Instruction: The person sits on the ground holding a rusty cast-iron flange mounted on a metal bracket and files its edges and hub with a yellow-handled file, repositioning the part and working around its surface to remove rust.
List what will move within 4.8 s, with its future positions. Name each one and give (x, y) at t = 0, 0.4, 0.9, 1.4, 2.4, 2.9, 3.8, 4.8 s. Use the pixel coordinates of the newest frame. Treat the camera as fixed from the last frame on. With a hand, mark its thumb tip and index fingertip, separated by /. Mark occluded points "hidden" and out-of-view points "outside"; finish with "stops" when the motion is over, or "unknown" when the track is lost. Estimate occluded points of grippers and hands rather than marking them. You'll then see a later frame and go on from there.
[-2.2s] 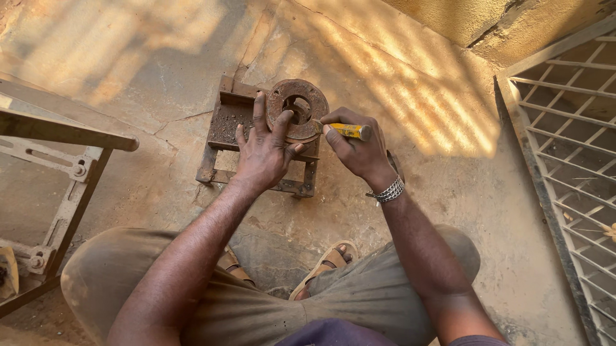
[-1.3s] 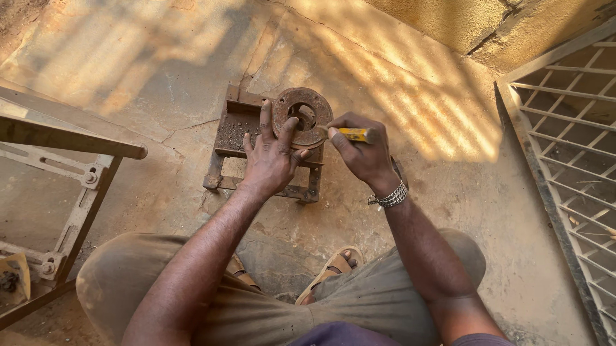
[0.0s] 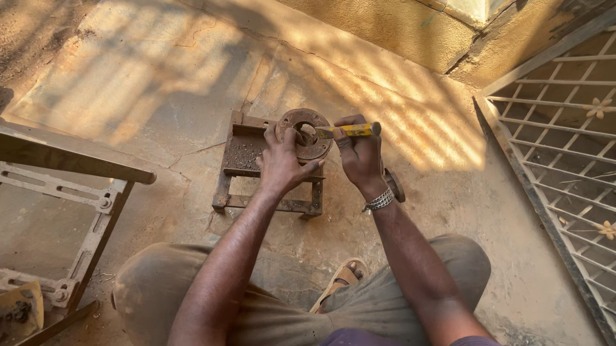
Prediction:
yellow-handled flat file: (350, 131) (341, 123) (346, 123) (355, 139) (355, 132) (349, 129) (341, 135) (356, 129)
left hand: (318, 162)/(291, 131) (314, 163)/(295, 129) (314, 165)/(297, 130) (314, 164)/(296, 130) (311, 164)/(295, 129) (311, 165)/(296, 131) (312, 168)/(289, 114) (323, 162)/(292, 113)
right hand: (331, 125)/(333, 127) (329, 123)/(330, 130) (335, 125)/(338, 132) (344, 137)/(345, 136) (341, 129)/(341, 130) (333, 128)/(334, 125) (331, 137)/(337, 133) (343, 132)/(345, 132)

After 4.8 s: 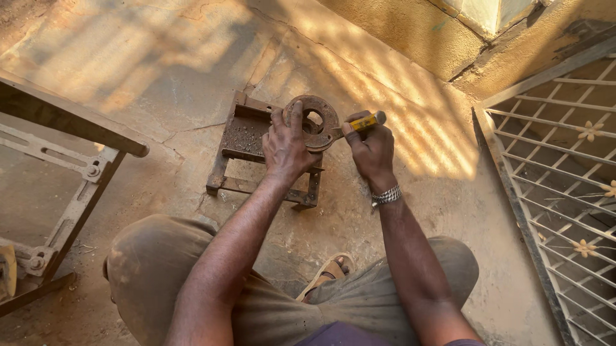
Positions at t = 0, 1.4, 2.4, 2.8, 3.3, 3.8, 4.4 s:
yellow-handled flat file: (359, 124) (338, 117) (335, 116) (347, 121) (351, 119) (349, 125) (339, 121)
left hand: (321, 155)/(295, 101) (311, 155)/(278, 95) stops
right hand: (347, 126)/(348, 126) (328, 119)/(331, 122) (323, 119)/(327, 121) (324, 117)/(325, 116) (328, 116)/(330, 116) (327, 127)/(329, 126) (326, 128)/(329, 125)

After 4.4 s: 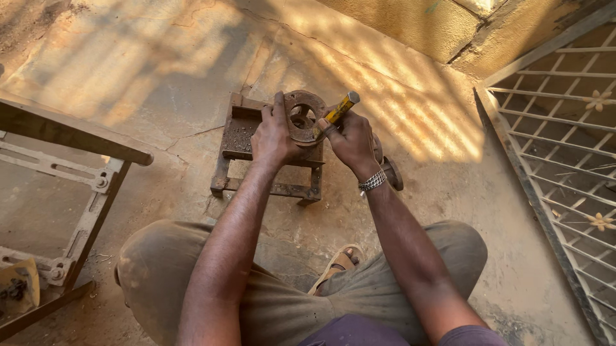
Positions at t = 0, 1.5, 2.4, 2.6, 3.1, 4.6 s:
left hand: (314, 148)/(275, 90) (298, 143)/(270, 89) (308, 149)/(273, 90) (309, 149)/(273, 89) (305, 142)/(275, 89) (306, 148)/(271, 92)
right hand: (324, 122)/(326, 118) (334, 114)/(333, 117) (323, 99)/(327, 102) (322, 101)/(326, 103) (327, 100)/(331, 102) (325, 101)/(330, 107)

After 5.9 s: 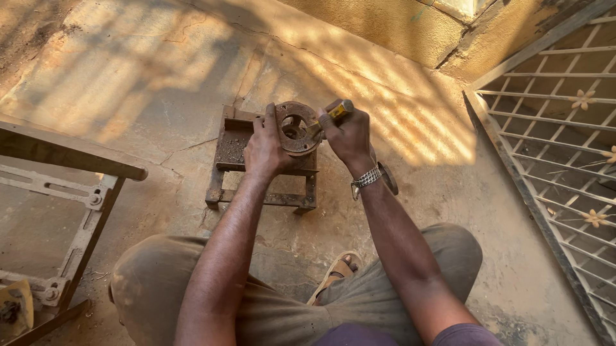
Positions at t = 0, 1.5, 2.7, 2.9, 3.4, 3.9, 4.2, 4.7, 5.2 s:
yellow-handled flat file: (331, 117) (329, 123) (334, 126) (335, 128) (334, 126) (334, 127) (336, 125) (339, 125) (342, 125)
right hand: (323, 109)/(325, 117) (320, 117)/(325, 122) (326, 119)/(328, 126) (326, 122)/(331, 126) (325, 119)/(327, 125) (326, 120)/(329, 126) stops

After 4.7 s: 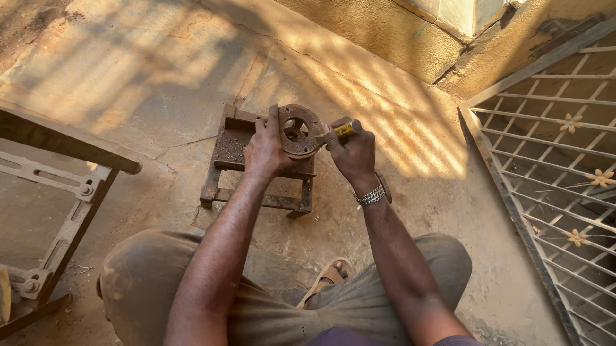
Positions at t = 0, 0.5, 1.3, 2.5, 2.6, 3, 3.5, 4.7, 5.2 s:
yellow-handled flat file: (339, 132) (342, 131) (354, 126) (338, 116) (339, 119) (335, 106) (335, 107) (341, 128) (344, 128)
left hand: (301, 162)/(270, 103) (302, 160)/(271, 103) (296, 162)/(269, 103) (305, 157)/(271, 102) (304, 159)/(271, 103) (296, 153)/(274, 101) (305, 160)/(276, 101) (300, 161)/(275, 104) (290, 156)/(274, 101)
right hand: (329, 128)/(331, 133) (331, 126)/(333, 131) (338, 118)/(338, 122) (326, 111)/(329, 116) (321, 114)/(326, 118) (320, 101)/(326, 111) (322, 103)/(329, 110) (331, 125)/(335, 130) (334, 122)/(338, 128)

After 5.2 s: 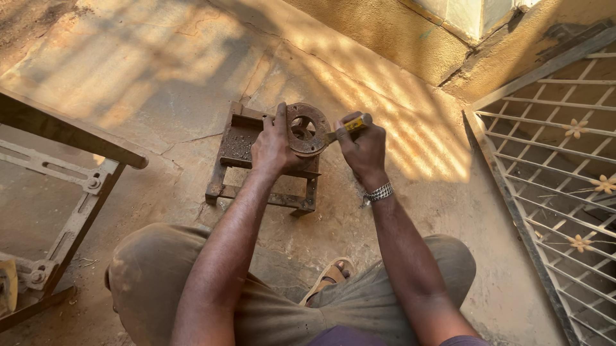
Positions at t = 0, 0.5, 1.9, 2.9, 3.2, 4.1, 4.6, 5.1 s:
yellow-handled flat file: (349, 128) (352, 129) (356, 128) (343, 121) (343, 117) (359, 121) (361, 122) (360, 127)
left hand: (294, 154)/(280, 99) (298, 157)/(280, 101) (308, 155)/(278, 101) (309, 158)/(277, 101) (306, 160)/(278, 102) (304, 160)/(279, 101) (296, 153)/(279, 99) (298, 156)/(278, 100)
right hand: (340, 122)/(343, 128) (342, 123)/(344, 129) (341, 118)/(342, 123) (333, 114)/(336, 118) stops

